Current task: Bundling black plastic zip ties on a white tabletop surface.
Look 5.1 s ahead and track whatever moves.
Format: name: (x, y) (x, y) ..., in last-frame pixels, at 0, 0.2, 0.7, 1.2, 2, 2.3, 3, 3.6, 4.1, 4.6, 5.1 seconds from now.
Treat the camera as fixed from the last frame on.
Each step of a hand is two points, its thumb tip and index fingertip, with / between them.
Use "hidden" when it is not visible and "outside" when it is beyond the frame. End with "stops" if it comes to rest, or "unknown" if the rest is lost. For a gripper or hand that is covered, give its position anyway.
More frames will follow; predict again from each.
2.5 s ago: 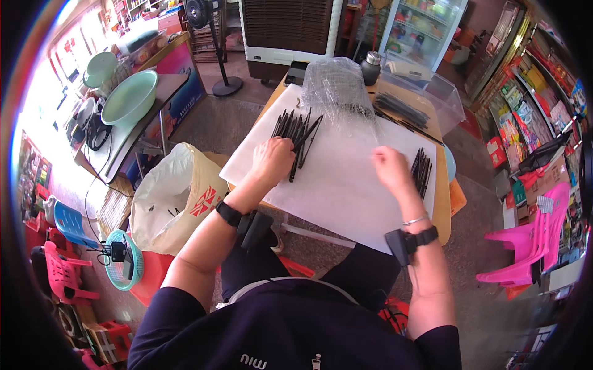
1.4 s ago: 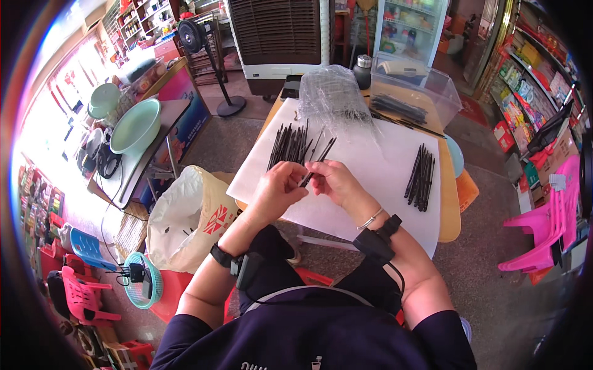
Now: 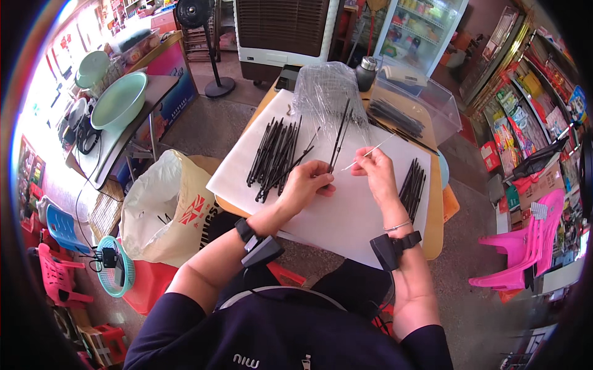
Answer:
black hinged plastic strip: (339, 141) (339, 142) (338, 147) (344, 153) (348, 158) (349, 159) (333, 161) (328, 172) (330, 160) (380, 181) hidden
thin silver wire: (367, 154) (376, 155) (355, 169) (355, 167) (356, 173) (357, 174) (357, 160) (361, 166) (353, 161) (380, 181) hidden
left hand: (329, 177)/(330, 173) (331, 180)/(332, 172) (331, 182)/(334, 175) (335, 186)/(339, 175) (336, 190)/(341, 179) (336, 193)/(341, 181) (333, 179)/(328, 179) (333, 181)/(331, 179) (338, 183)/(339, 176) (357, 203)/(355, 187) (268, 196)/(262, 183)
right hand: (359, 155)/(357, 155) (361, 157)/(359, 154) (356, 161)/(351, 157) (358, 163)/(353, 157) (355, 165)/(351, 159) (354, 166)/(350, 159) (350, 177)/(343, 165) (350, 172)/(345, 167) (347, 165)/(347, 166) (384, 170)/(383, 165) (368, 178)/(370, 172)

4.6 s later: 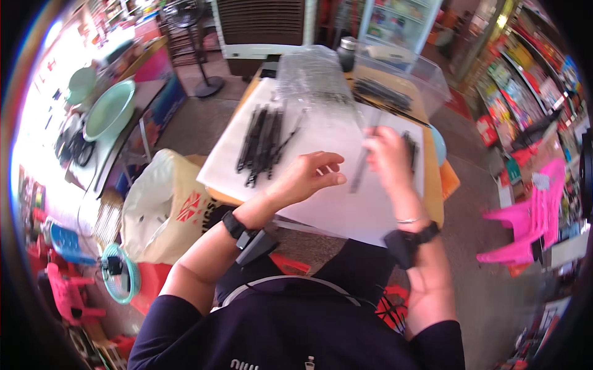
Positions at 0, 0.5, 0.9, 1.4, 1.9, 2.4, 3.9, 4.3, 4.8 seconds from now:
black hinged plastic strip: (276, 155) (276, 155) (279, 145) (320, 116) (310, 116) (323, 121) (330, 137) (312, 141) (306, 146)
thin silver wire: hidden hidden hidden (353, 119) (360, 121) (368, 124) (345, 143) (335, 139) (337, 140)
left hand: (343, 178)/(340, 163) (254, 183)/(247, 171) (261, 180)/(260, 169) (317, 146)/(318, 144) (310, 147)/(314, 142) (316, 155)/(321, 146) (318, 158)/(320, 155) stops
right hand: (368, 143)/(367, 138) (354, 154)/(356, 147) (274, 155)/(274, 163) (357, 131)/(362, 127) (359, 177)/(348, 176) (352, 133)/(349, 134) (338, 136)/(334, 136) (331, 144)/(326, 140) (336, 140)/(330, 138)

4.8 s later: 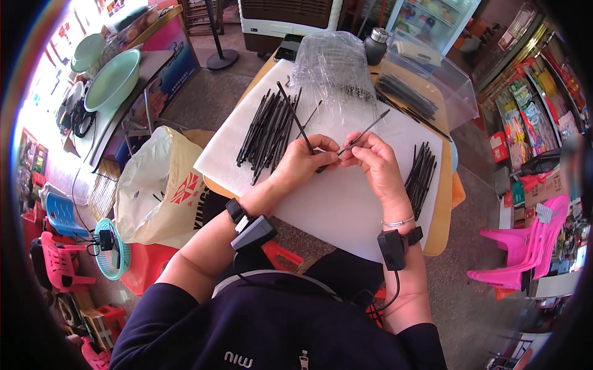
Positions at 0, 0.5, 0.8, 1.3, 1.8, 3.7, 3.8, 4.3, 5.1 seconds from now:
black hinged plastic strip: (322, 146) (329, 147) (352, 139) (419, 174) hidden hidden hidden hidden hidden
black hinged plastic strip: hidden hidden hidden hidden (254, 126) (306, 123) (308, 120) (348, 112) (348, 124)
thin silver wire: hidden hidden hidden hidden hidden (386, 154) (387, 151) (396, 139) (371, 136)
left hand: (334, 157)/(336, 152) (339, 162)/(347, 151) (338, 162)/(343, 152) (279, 151)/(274, 144) (253, 149)/(250, 146) (296, 143)/(303, 149) (297, 141)/(305, 147) (337, 151)/(342, 143) (337, 153)/(340, 137)
right hand: (356, 144)/(350, 140) (354, 142)/(353, 147) (351, 135)/(354, 137) (418, 165)/(427, 160) (281, 157)/(280, 166) (392, 161)/(384, 160) (394, 159)/(386, 157) (395, 136)/(392, 136) (380, 130)/(376, 128)

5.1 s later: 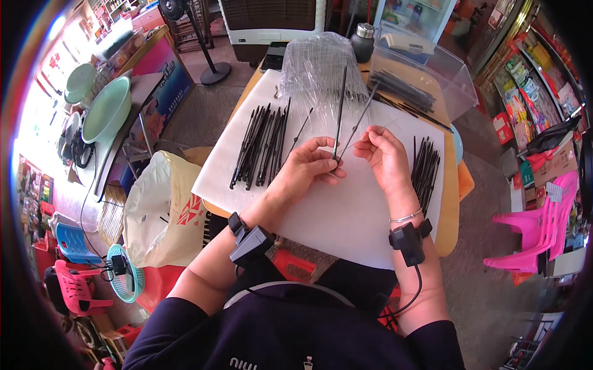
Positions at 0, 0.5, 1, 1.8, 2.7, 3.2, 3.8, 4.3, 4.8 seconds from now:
black hinged plastic strip: (342, 129) (348, 129) (354, 139) (334, 148) (334, 154) (335, 150) (416, 162) hidden hidden
thin silver wire: (368, 139) (367, 142) (368, 141) (355, 144) (353, 150) hidden hidden hidden hidden
left hand: (333, 161)/(335, 145) (334, 164)/(339, 148) (339, 169)/(341, 165) (333, 155)/(332, 157) (338, 169)/(336, 164) (340, 165)/(338, 160) (312, 159)/(306, 150) (287, 161)/(286, 157) (291, 164)/(288, 159)
right hand: (376, 132)/(372, 130) (371, 135)/(365, 133) (366, 137)/(360, 136) (356, 147)/(349, 139) (352, 152)/(347, 153) (346, 144)/(349, 148) (417, 151)/(424, 148) (336, 150)/(343, 150) (350, 171)/(352, 171)

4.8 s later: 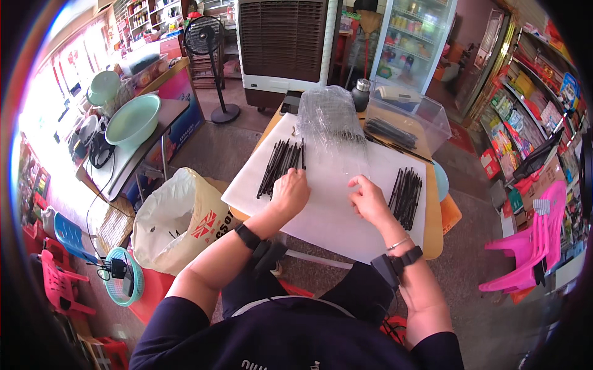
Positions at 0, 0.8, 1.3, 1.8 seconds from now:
black hinged plastic strip: (303, 163) (329, 165) (351, 157) (348, 153)
thin silver wire: (350, 176) (363, 171) (374, 164) (372, 167)
left hand: (305, 187)/(302, 183) (322, 181)/(323, 174) (343, 186)/(344, 174) (341, 185)/(344, 172)
right hand: (351, 193)/(353, 194) (361, 172)/(358, 175) (368, 162)/(364, 161) (371, 164)/(367, 163)

